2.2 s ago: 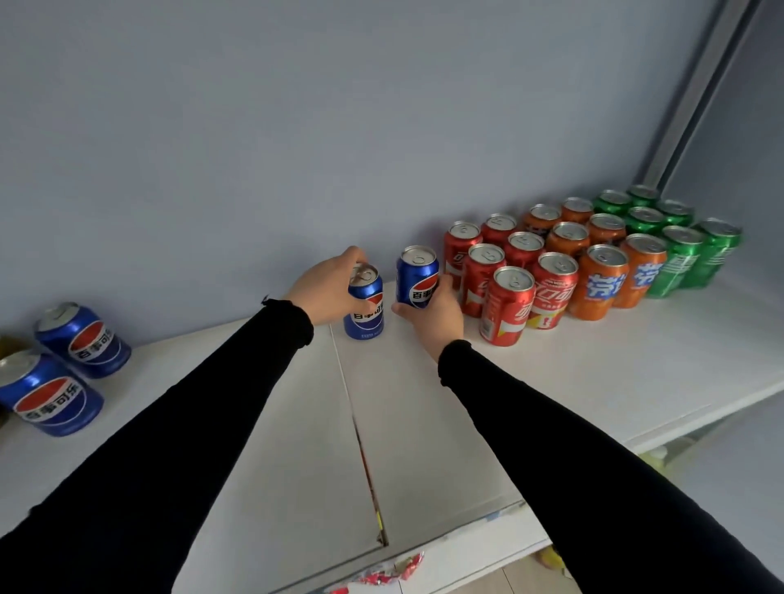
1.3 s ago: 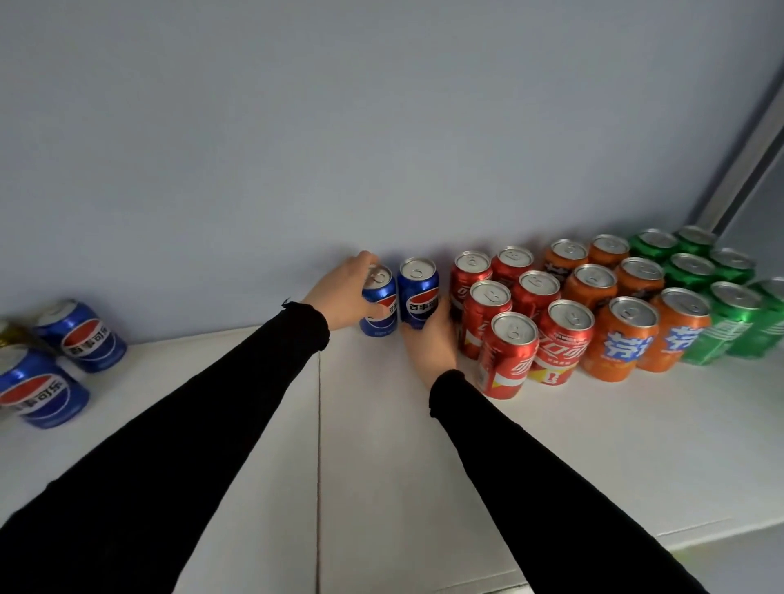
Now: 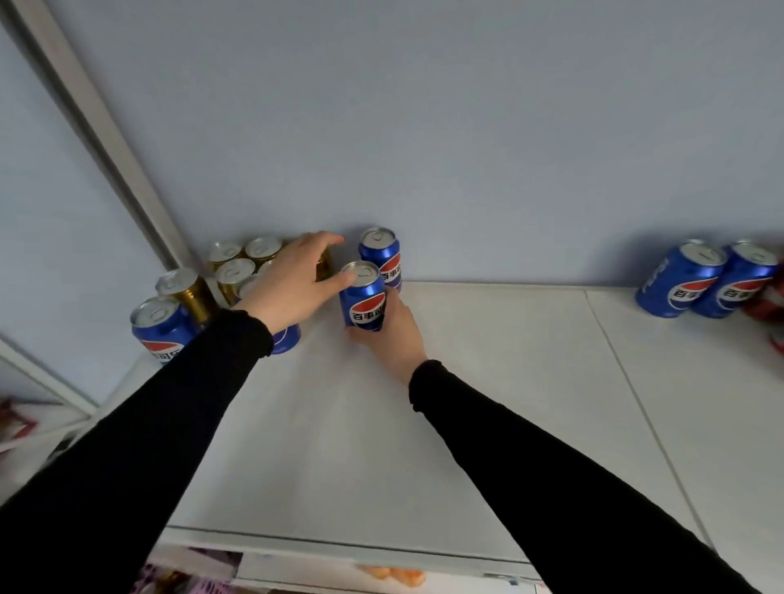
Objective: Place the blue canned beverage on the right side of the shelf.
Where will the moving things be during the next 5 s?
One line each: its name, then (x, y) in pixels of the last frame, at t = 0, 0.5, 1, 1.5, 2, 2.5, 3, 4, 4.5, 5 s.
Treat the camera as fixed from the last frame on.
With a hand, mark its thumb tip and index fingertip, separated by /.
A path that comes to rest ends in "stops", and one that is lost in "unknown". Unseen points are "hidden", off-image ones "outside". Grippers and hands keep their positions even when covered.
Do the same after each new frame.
blue Pepsi can: (381, 256) (386, 263) (573, 312) (714, 321) (700, 313) stops
blue Pepsi can: (363, 296) (452, 310) (697, 332) outside (769, 308) (775, 307) stops
blue Pepsi can: (164, 328) (164, 328) (164, 328) (164, 328) (164, 328) (164, 328) (164, 328) (175, 339) (239, 350) (546, 405)
blue Pepsi can: (279, 331) (279, 331) (279, 331) (279, 331) (279, 331) (279, 331) (279, 331) (264, 312) (318, 334) (679, 425)
left hand: (354, 274)/(341, 237) (409, 270)/(382, 239) (610, 328)/(580, 282) (758, 339)/(746, 283) (743, 332)/(721, 276) (667, 386)/(650, 338) (406, 441)/(388, 394) (182, 356)/(172, 298) (257, 366)/(253, 308) (559, 428)/(556, 356)
right hand: (342, 331)/(366, 289) (428, 343)/(455, 313) (651, 359)/(695, 333) (747, 353)/(783, 315) (735, 338)/(765, 309) (747, 402)/(743, 362) (486, 429)/(480, 389) (246, 342)/(287, 299) (298, 359)/(339, 329) (626, 443)/(687, 418)

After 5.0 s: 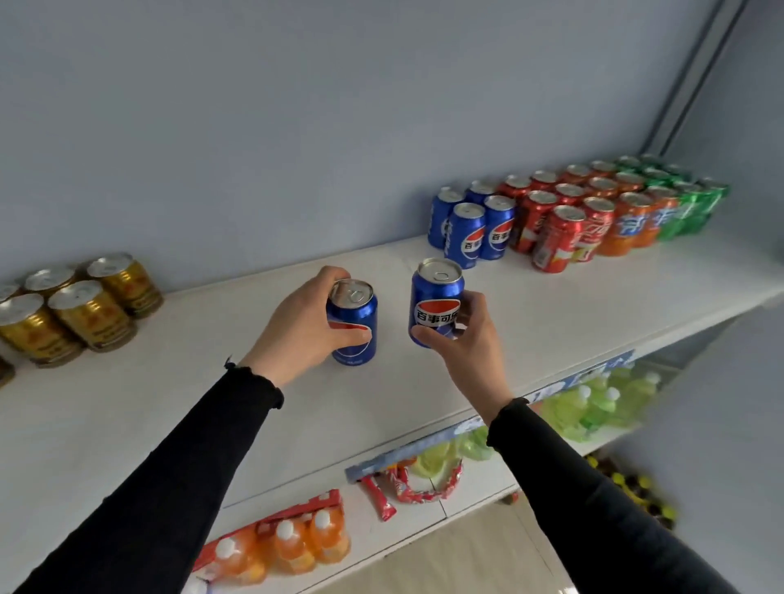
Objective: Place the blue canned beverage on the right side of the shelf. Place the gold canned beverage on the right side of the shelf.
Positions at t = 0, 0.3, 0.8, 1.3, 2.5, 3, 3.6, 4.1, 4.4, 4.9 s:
blue Pepsi can: (352, 322) (484, 293) (498, 256) (494, 251) hidden hidden (484, 260) stops
blue Pepsi can: (436, 303) (536, 282) (524, 248) (525, 242) hidden hidden (519, 247) stops
gold can: hidden hidden hidden hidden outside outside (177, 322) (368, 251) (380, 246) (378, 239)
gold can: (92, 315) (92, 315) (92, 315) (92, 315) (92, 315) (89, 312) (248, 283) (412, 235) stops
left hand: (369, 338)/(353, 286) (494, 304)/(475, 263) (510, 264)/(490, 228) (506, 270)/(480, 218) outside outside (183, 332)/(180, 288) (377, 258)/(365, 224) (389, 251)/(376, 219) (375, 253)/(359, 211)
right hand: (415, 331)/(447, 299) (523, 306)/(544, 274) (518, 268)/(531, 238) (527, 272)/(542, 235) (104, 355)/(132, 308) (74, 340)/(119, 302) (232, 310)/(264, 286) (397, 253)/(416, 230) (396, 249)/(421, 227) (401, 266)/(431, 228)

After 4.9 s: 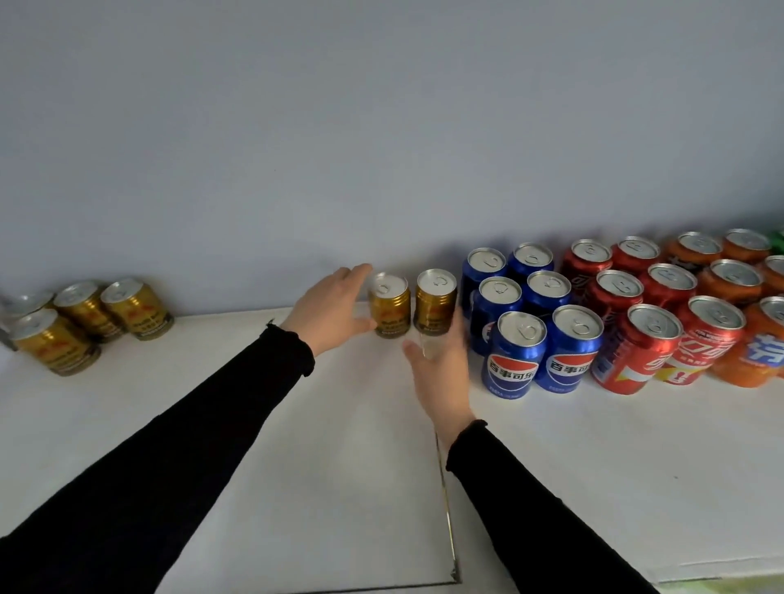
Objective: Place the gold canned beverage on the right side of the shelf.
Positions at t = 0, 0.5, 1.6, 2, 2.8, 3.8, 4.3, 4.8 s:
gold can: (55, 342) (55, 342) (85, 345) (245, 357) (390, 340) (388, 331) stops
gold can: (137, 309) (137, 309) (150, 317) (327, 345) (441, 333) (439, 326) stops
gold can: (24, 310) (24, 310) (24, 310) (24, 310) (24, 310) (24, 310) (51, 318) (64, 329)
gold can: (88, 311) (88, 311) (88, 311) (88, 311) (88, 311) (88, 311) (90, 309) (122, 323)
left hand: (374, 320)/(369, 266) (165, 347)/(165, 308) (79, 361)/(81, 310) (242, 376)/(251, 321) (392, 355)/(397, 302) (90, 374)/(90, 340) (57, 331)/(37, 287) (69, 348)/(51, 303)
right hand: (402, 343)/(453, 299) (211, 367)/(218, 324) (129, 341)/(167, 323) (301, 362)/(345, 342) (422, 357)/(465, 321) (134, 375)/(145, 341) (75, 334)/(119, 304) (94, 344)/(134, 322)

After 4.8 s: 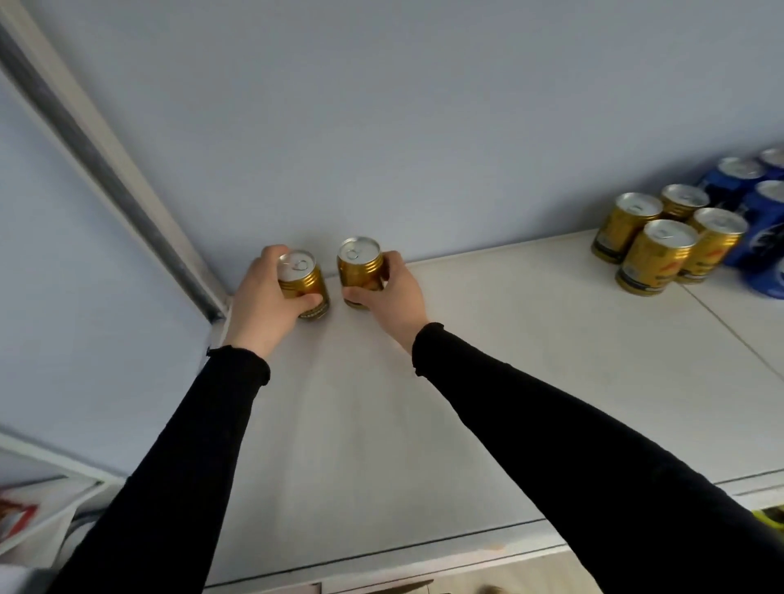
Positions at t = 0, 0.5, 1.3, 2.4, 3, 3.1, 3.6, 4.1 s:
gold can: (655, 257) (655, 257) (655, 257) (655, 257) (666, 236) (666, 235) stops
gold can: (708, 244) (708, 244) (708, 244) (708, 244) (701, 227) stops
gold can: (301, 284) (582, 299) (681, 294) (676, 292) (676, 292) (676, 292) (686, 293) (712, 300)
gold can: (361, 272) (684, 286) (770, 280) (729, 280) (729, 280) (729, 280) (740, 281) (750, 272)
left hand: (319, 301)/(291, 257) (626, 320)/(598, 257) (739, 303)/(695, 239) (734, 238)/(681, 208) (693, 233)/(651, 226) (692, 232)/(650, 225) (747, 274)/(687, 251) outside/(760, 218)
right hand: (347, 294)/(373, 270) (665, 304)/(702, 273) outside (780, 211)/(756, 187) (705, 230)/(695, 206) (706, 229)/(697, 207) (772, 279)/(754, 250) outside

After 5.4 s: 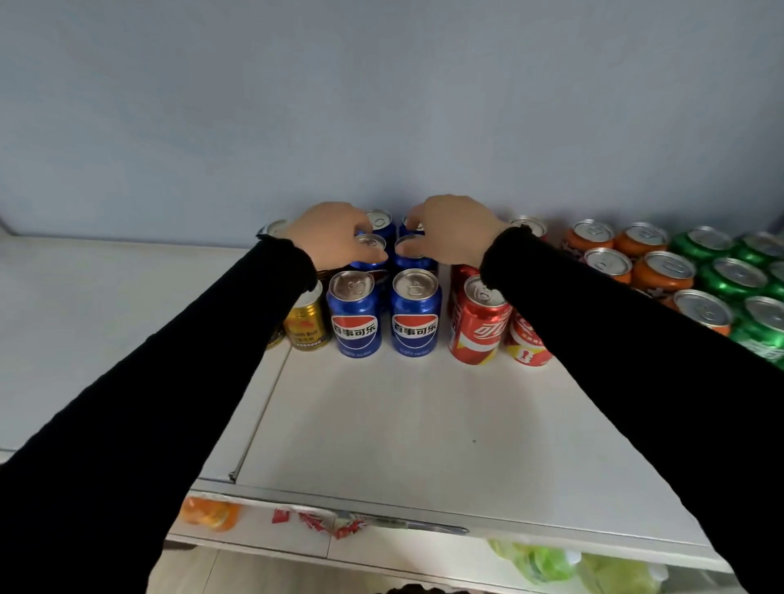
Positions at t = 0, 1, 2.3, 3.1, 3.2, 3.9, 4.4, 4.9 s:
left hand: (386, 253)/(365, 238) (383, 226)/(366, 221) (497, 308)/(500, 285) (507, 256)/(493, 239) (504, 230)/(486, 220) (496, 230)/(477, 220) (623, 281)/(618, 246) (667, 335)/(627, 310)
right hand: (399, 245)/(420, 240) (407, 226)/(420, 216) (552, 318)/(527, 280) (525, 257)/(525, 238) (533, 227)/(538, 214) (520, 224)/(530, 222) (694, 272)/(686, 260) (692, 329)/(685, 293)

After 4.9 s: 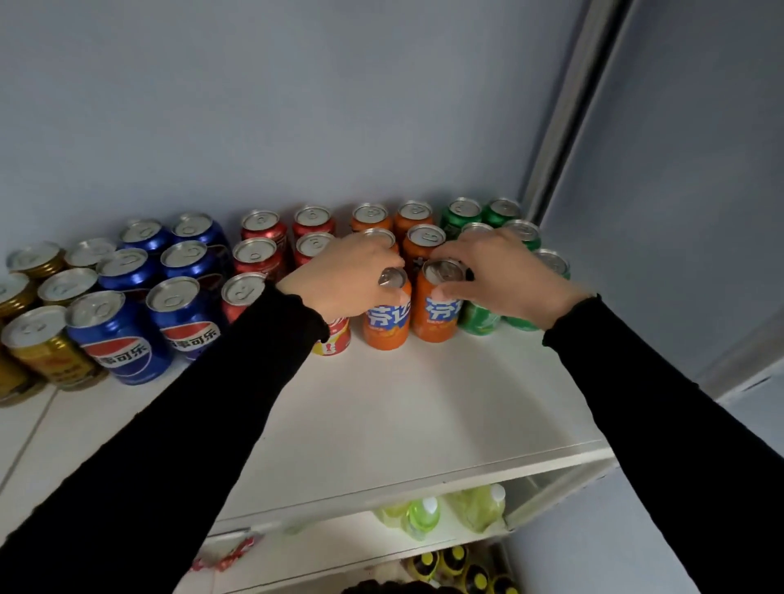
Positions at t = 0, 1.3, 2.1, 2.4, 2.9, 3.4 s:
left hand: (408, 298)/(389, 281) (386, 212)/(363, 197) (447, 198)/(435, 178) (498, 237)/(472, 235) (514, 240)/(497, 222) (530, 277)/(492, 266)
right hand: (433, 289)/(431, 258) (410, 205)/(417, 187) (497, 196)/(496, 179) (513, 242)/(518, 225) (536, 235)/(536, 215) (536, 283)/(538, 251)

